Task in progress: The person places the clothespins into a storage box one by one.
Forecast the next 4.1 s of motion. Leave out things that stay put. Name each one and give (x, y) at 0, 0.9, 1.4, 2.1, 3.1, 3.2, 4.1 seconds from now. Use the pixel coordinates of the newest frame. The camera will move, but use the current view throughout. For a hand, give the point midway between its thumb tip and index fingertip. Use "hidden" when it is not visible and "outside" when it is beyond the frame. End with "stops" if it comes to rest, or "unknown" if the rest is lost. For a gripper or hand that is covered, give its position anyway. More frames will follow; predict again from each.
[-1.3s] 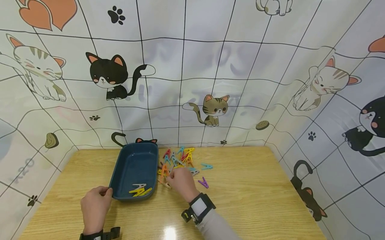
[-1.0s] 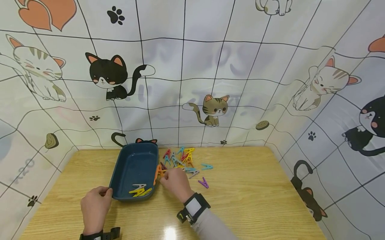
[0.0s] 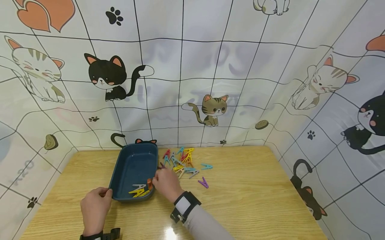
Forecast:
right hand: (159, 181) (169, 178) (171, 177) (165, 180) (162, 178) (161, 178) (164, 180)

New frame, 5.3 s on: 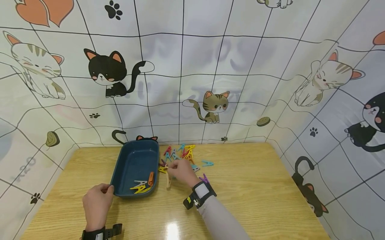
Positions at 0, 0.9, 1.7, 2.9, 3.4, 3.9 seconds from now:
beige clothespin: (169, 180) (150, 173) (144, 177) stops
right hand: (171, 171) (153, 165) (148, 170) (180, 162) (185, 168) (186, 174)

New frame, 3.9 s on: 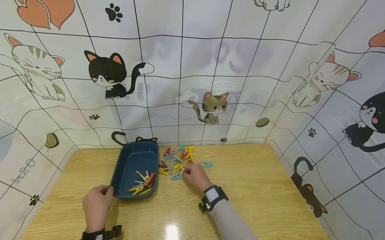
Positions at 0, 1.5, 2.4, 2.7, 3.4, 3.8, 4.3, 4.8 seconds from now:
light blue clothespin: (176, 177) (174, 174) (152, 173) (145, 179) (146, 187) stops
right hand: (185, 175) (182, 177) (162, 176) (155, 180) (156, 181) (163, 179) (172, 172) (183, 170)

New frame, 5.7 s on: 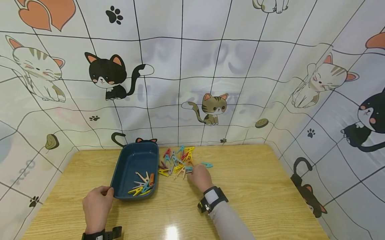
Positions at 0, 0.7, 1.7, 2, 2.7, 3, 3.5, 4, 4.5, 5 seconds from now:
gray clothespin: (189, 173) (190, 172) (183, 166) (175, 165) (155, 170) (150, 171) stops
right hand: (194, 178) (197, 179) (190, 173) (184, 173) (165, 177) (160, 178) (161, 177) (173, 170) (181, 170) (186, 174)

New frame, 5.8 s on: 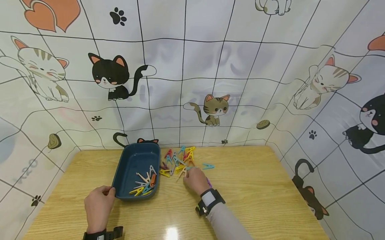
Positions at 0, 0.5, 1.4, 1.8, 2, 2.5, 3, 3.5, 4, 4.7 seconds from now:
beige clothespin: (182, 172) (185, 174) (181, 169) (173, 165) (169, 164) (156, 169) (145, 176) (144, 186) (144, 190) (144, 190)
right hand: (190, 181) (193, 181) (190, 177) (183, 172) (180, 172) (167, 176) (157, 182) (150, 186) (159, 179) (172, 172)

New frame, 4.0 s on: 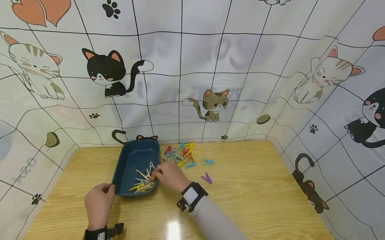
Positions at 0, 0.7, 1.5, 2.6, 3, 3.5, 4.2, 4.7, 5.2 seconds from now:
yellow clothespin: (165, 169) (165, 169) (165, 169) (165, 170) (166, 168) (165, 165) (147, 173) (134, 183) (140, 186)
right hand: (159, 176) (172, 169) (173, 167) (173, 168) (175, 168) (174, 166) (157, 173) (144, 182) (148, 180)

